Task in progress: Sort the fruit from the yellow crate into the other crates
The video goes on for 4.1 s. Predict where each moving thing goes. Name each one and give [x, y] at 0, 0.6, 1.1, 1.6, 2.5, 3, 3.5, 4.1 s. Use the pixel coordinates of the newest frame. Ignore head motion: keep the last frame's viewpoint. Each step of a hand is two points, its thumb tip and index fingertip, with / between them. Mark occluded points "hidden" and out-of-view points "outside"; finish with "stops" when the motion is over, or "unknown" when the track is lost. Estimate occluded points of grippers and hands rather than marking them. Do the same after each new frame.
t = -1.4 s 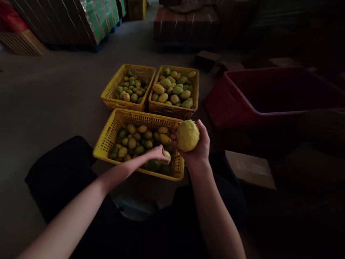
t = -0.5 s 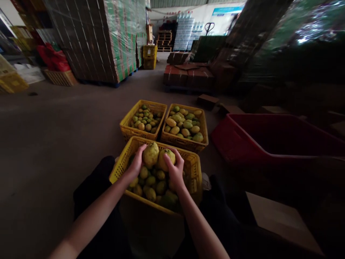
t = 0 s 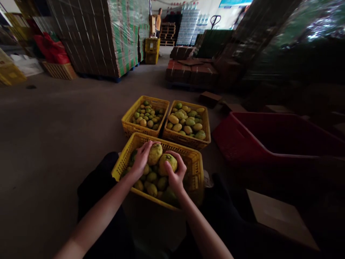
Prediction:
large round yellow citron: [168, 164] [168, 165] [170, 167] [168, 164] [170, 158] [169, 158] [174, 154] [173, 153]
tapered yellow citron: [155, 153] [152, 155] [149, 159] [152, 157] [155, 154] [154, 156] [153, 154] [154, 153]
left hand: [152, 141]/[158, 146] [149, 143]/[155, 148] [146, 145]/[152, 153] [147, 146]/[153, 149] [153, 148]/[156, 148] [152, 145]/[158, 151] [150, 144]/[161, 147] [150, 142]/[156, 146]
right hand: [165, 161]/[165, 155] [164, 163]/[165, 155] [166, 166]/[167, 156] [165, 163]/[167, 154] [170, 153]/[170, 151] [169, 149]/[169, 152] [172, 148]/[175, 149] [176, 148]/[175, 147]

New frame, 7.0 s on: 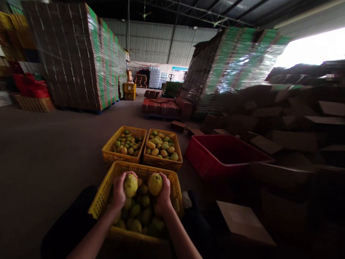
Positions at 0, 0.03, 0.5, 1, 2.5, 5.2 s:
large round yellow citron: [155, 183] [155, 184] [152, 186] [149, 188] [149, 186] [146, 186]
left hand: [125, 172]/[132, 177] [125, 173]/[133, 177] [125, 172]/[131, 177] [128, 180]/[139, 172] [125, 171]/[132, 172] [129, 175]/[130, 175]
right hand: [161, 174]/[159, 175] [161, 174]/[158, 176] [159, 175]/[152, 178] [155, 180]/[145, 178] [155, 176]/[147, 179] [150, 175]/[146, 178]

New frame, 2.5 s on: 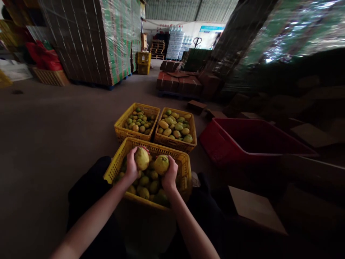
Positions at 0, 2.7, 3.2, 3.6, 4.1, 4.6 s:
large round yellow citron: [161, 165] [158, 164] [156, 161] [155, 160] [163, 155] [164, 156]
tapered yellow citron: [142, 158] [143, 161] [140, 156] [140, 155] [142, 149] [137, 148]
left hand: [137, 148]/[144, 150] [141, 152]/[142, 152] [135, 151]/[139, 151] [135, 152]/[143, 152] [138, 143]/[145, 144] [133, 141]/[143, 142]
right hand: [169, 156]/[159, 158] [162, 154]/[158, 157] [159, 154]/[150, 160] [157, 153]/[150, 157] [165, 150]/[162, 151] [163, 152]/[164, 150]

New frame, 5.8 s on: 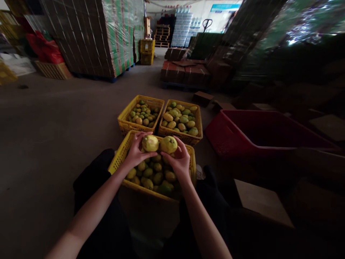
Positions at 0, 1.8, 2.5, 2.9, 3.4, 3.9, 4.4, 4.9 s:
large round yellow citron: hidden [168, 145] [169, 144] [167, 145] [169, 148] [171, 153] [170, 156] [171, 158]
tapered yellow citron: [150, 143] [151, 145] [152, 145] [153, 146] [155, 149] [150, 150] [145, 151] [147, 154]
left hand: [158, 154]/[150, 134] [148, 142]/[154, 140] [149, 147]/[155, 138] unknown

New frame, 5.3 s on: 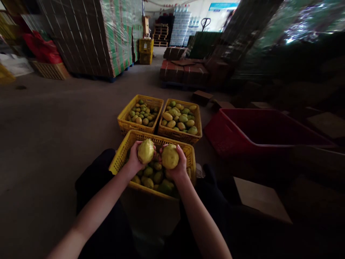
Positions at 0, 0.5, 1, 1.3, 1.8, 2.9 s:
large round yellow citron: [170, 157] [170, 149] [169, 151] [171, 152] [175, 166] [168, 153]
tapered yellow citron: [146, 151] [148, 145] [147, 146] [144, 147] [146, 163] [146, 149]
left hand: [144, 140]/[150, 141] [143, 137]/[149, 138] [142, 137]/[146, 138] [141, 136]/[148, 134] [151, 149]/[155, 155] [143, 143]/[149, 136]
right hand: [176, 145]/[166, 146] [174, 145]/[172, 143] [171, 143]/[168, 144] [179, 142]/[170, 141] [182, 157]/[170, 159] [175, 146]/[170, 140]

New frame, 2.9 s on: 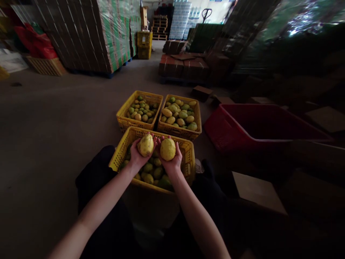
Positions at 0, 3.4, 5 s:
large round yellow citron: [168, 149] [194, 105] [194, 105]
left hand: [142, 139]/[148, 132] [129, 169]/[129, 165] [135, 174]/[135, 173]

